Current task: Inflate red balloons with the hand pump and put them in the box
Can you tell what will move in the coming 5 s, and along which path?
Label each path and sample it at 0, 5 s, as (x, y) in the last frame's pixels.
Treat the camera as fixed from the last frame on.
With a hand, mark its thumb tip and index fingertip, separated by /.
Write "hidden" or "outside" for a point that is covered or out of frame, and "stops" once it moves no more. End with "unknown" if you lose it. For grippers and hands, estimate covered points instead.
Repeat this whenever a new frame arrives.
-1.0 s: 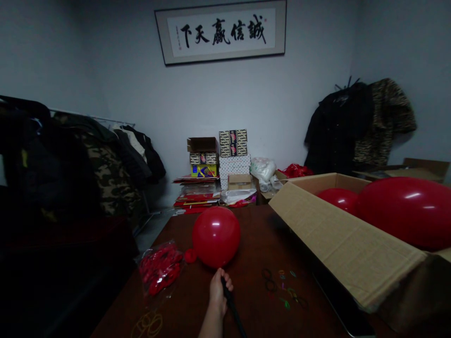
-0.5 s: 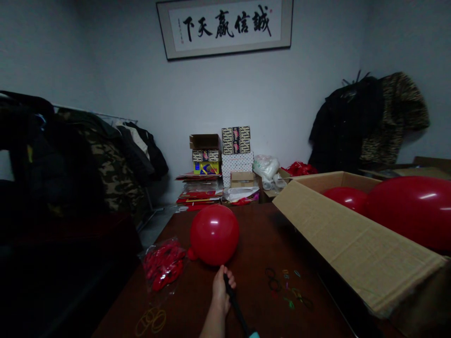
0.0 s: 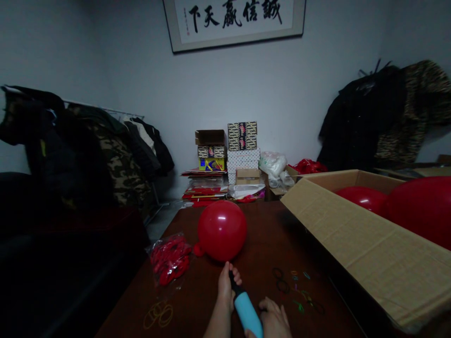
blue and black hand pump: (247, 314) (248, 303)

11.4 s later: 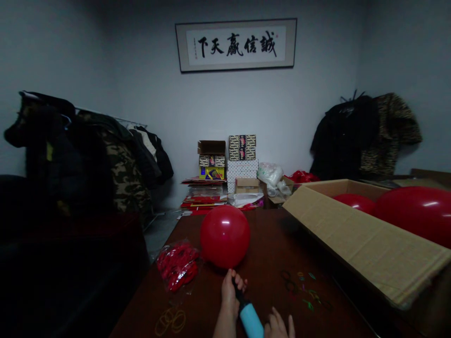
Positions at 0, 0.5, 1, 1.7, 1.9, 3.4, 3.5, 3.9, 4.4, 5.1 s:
red balloon: (225, 237) (227, 239) (230, 236) (241, 216) (238, 211) (241, 227) (242, 225) (247, 243) (207, 227) (239, 226)
blue and black hand pump: (250, 319) outside outside outside outside outside outside outside outside outside
left hand: (233, 267)/(234, 277) (236, 270)/(235, 278) (239, 249)/(239, 257) (244, 245)/(247, 254) (242, 244)/(244, 253) (245, 259)/(249, 271) (247, 261)/(249, 273) (243, 267)/(245, 279) (241, 263)/(243, 275) (252, 276)/(253, 285)

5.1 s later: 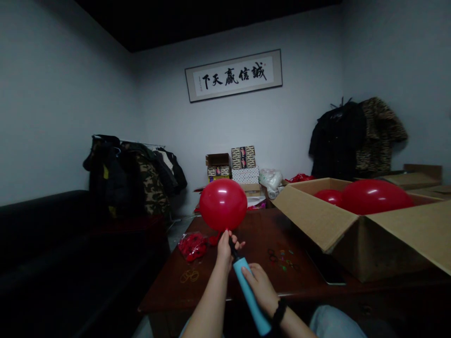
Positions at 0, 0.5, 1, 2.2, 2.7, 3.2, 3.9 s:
red balloon: (223, 205) (233, 212) (217, 214) (225, 215) (222, 209) (194, 220) (212, 208)
blue and black hand pump: (249, 289) (250, 289) (249, 291) (244, 298) (248, 313) (251, 313) (246, 287)
left hand: (229, 228)/(231, 235) (230, 231)/(231, 237) (225, 226)/(226, 233) (225, 238)/(227, 246) (220, 235)/(222, 243) (217, 234)/(219, 241) (225, 235)/(226, 241)
right hand: (244, 265)/(242, 271) (244, 262)/(246, 282) (244, 282)/(248, 293) (240, 285)/(241, 297) unknown

